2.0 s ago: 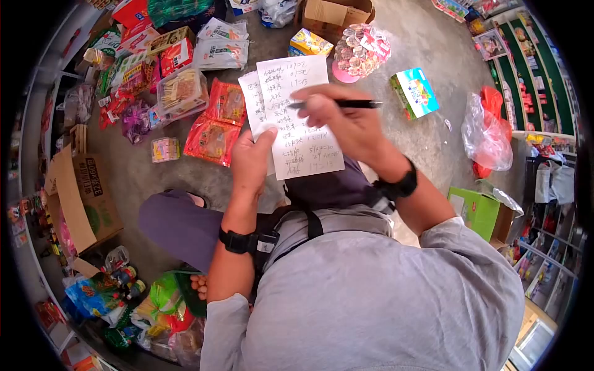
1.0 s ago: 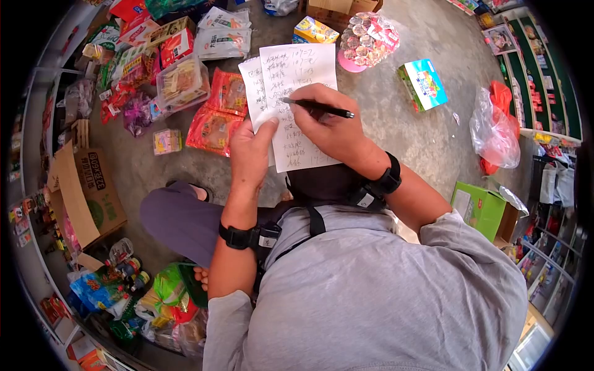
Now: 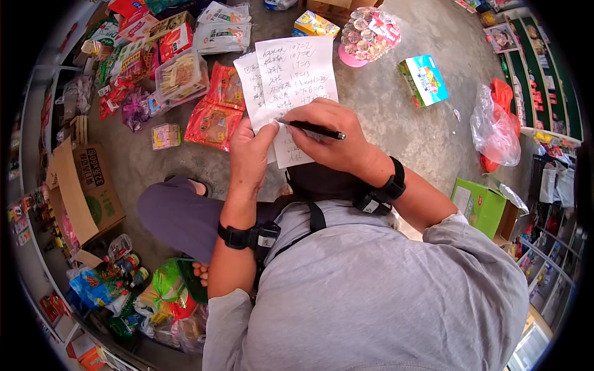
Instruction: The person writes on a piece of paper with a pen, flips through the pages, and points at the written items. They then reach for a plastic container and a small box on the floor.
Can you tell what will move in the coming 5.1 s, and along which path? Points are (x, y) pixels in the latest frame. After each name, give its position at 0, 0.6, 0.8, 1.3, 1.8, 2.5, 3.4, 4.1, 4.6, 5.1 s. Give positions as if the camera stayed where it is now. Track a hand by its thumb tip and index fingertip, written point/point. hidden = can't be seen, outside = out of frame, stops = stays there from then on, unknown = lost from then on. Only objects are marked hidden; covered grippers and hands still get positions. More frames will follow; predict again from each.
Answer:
handwritten white paper sheets: (291, 99) (291, 97) (286, 99) (260, 97) (251, 78) (263, 66) (289, 75) stops
black pen: (311, 128) (380, 80) (370, 68) (321, 63) (318, 46) (331, 42) (314, 111) (327, 99) (357, 61) (350, 62)
left hand: (274, 121)/(276, 110) (270, 124)/(273, 114) (267, 124)/(273, 110) (247, 127)/(249, 114) (248, 126)/(253, 116) (255, 115)/(259, 107) (269, 110)/(276, 105) stops
right hand: (296, 130)/(293, 120) (357, 61)/(354, 44) (352, 54)/(347, 41) (282, 70)/(283, 63) (278, 50)/(278, 42) (293, 43)/(293, 34) (293, 115)/(293, 107) (303, 95)/(302, 86) (334, 54)/(334, 50) (315, 61)/(314, 53)

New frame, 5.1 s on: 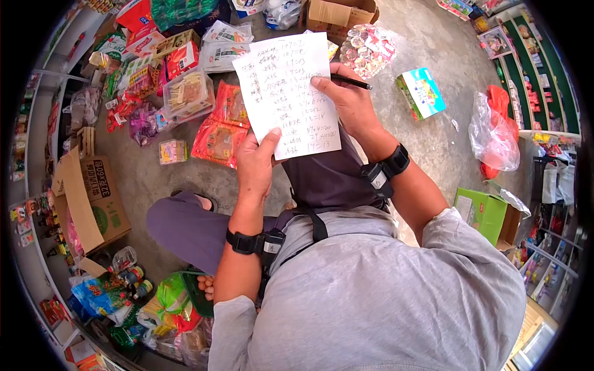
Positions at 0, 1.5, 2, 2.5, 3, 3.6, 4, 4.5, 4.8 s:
handwritten white paper sheets: (291, 95) (293, 91) (294, 90) (294, 89) (280, 87) (277, 93) (290, 91) stops
black pen: (346, 81) (349, 79) (350, 80) (379, 69) (302, 126) (315, 127) (331, 141) (311, 141) (317, 135)
right hand: (315, 81)/(314, 74) (319, 75)/(317, 68) (320, 75)/(317, 68) (361, 61)/(360, 46) (291, 126)/(278, 113) (294, 118)/(282, 101) (309, 140)/(304, 132) (298, 142)/(295, 132) (302, 134)/(299, 125)

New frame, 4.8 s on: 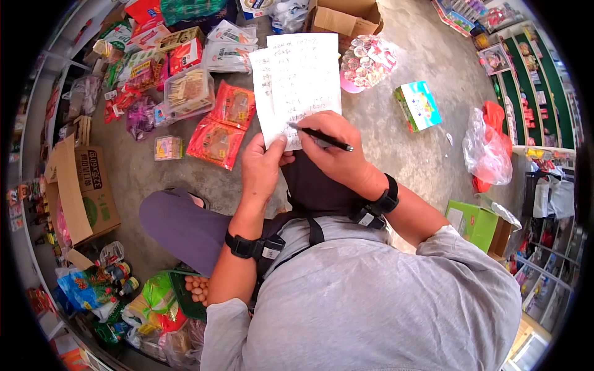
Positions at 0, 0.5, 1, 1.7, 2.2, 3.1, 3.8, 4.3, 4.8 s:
black pen: (321, 136) (367, 93) (353, 79) (353, 80) (359, 85) (361, 86) (359, 89) (349, 79) (345, 75)
left hand: (282, 136)/(285, 133) (281, 135)/(284, 132) (283, 136)/(286, 131) (283, 140)/(282, 129) (285, 144)/(286, 134) (287, 139)/(290, 139) (276, 131)/(286, 135) (272, 125)/(283, 131) (272, 125)/(282, 132)
right hand: (307, 134)/(305, 125) (347, 85)/(348, 79) (326, 84)/(325, 75) (328, 84)/(326, 71) (333, 79)/(327, 68) (333, 75)/(329, 70) (332, 79)/(328, 77) (322, 72)/(317, 70) (318, 69)/(313, 65)

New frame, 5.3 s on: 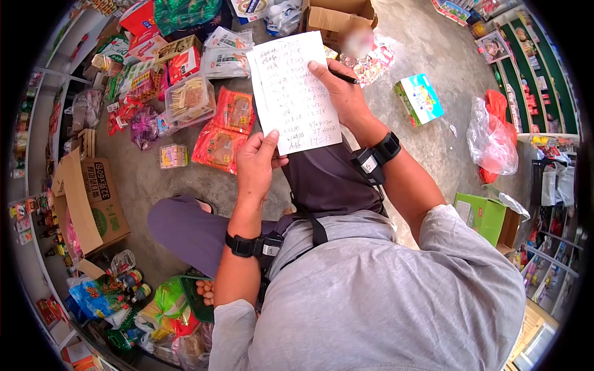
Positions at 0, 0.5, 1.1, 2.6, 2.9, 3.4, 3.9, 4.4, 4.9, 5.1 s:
black pen: (338, 74) (341, 76) (342, 77) (342, 81) (341, 80) (340, 80) (341, 99) (315, 136) (313, 132) (341, 116)
right hand: (313, 65)/(305, 66) (317, 63)/(309, 67) (320, 66)/(311, 68) (319, 73)/(315, 74) (317, 77)/(315, 73) (320, 78)/(317, 69) (322, 91)/(306, 88) (296, 138)/(296, 130) (296, 134)/(294, 126) (317, 105)/(313, 94)

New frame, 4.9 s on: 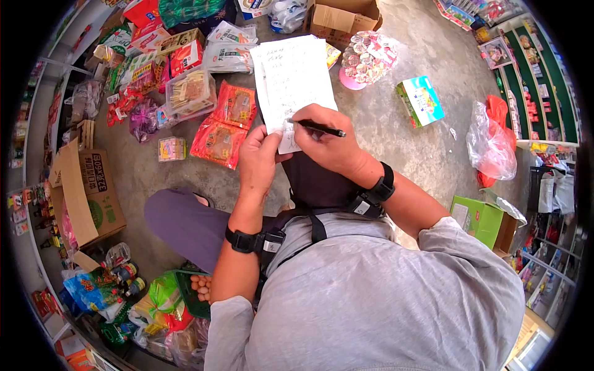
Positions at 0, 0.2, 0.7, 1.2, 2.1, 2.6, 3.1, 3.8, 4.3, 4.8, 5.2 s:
black pen: (316, 127) (346, 112) (347, 87) (346, 86) (345, 82) (345, 77) stops
right hand: (300, 128)/(297, 120) (322, 99)/(318, 89) (326, 81)/(323, 82) (321, 77)/(320, 78) (321, 73)/(318, 74) (323, 68)/(320, 71) stops

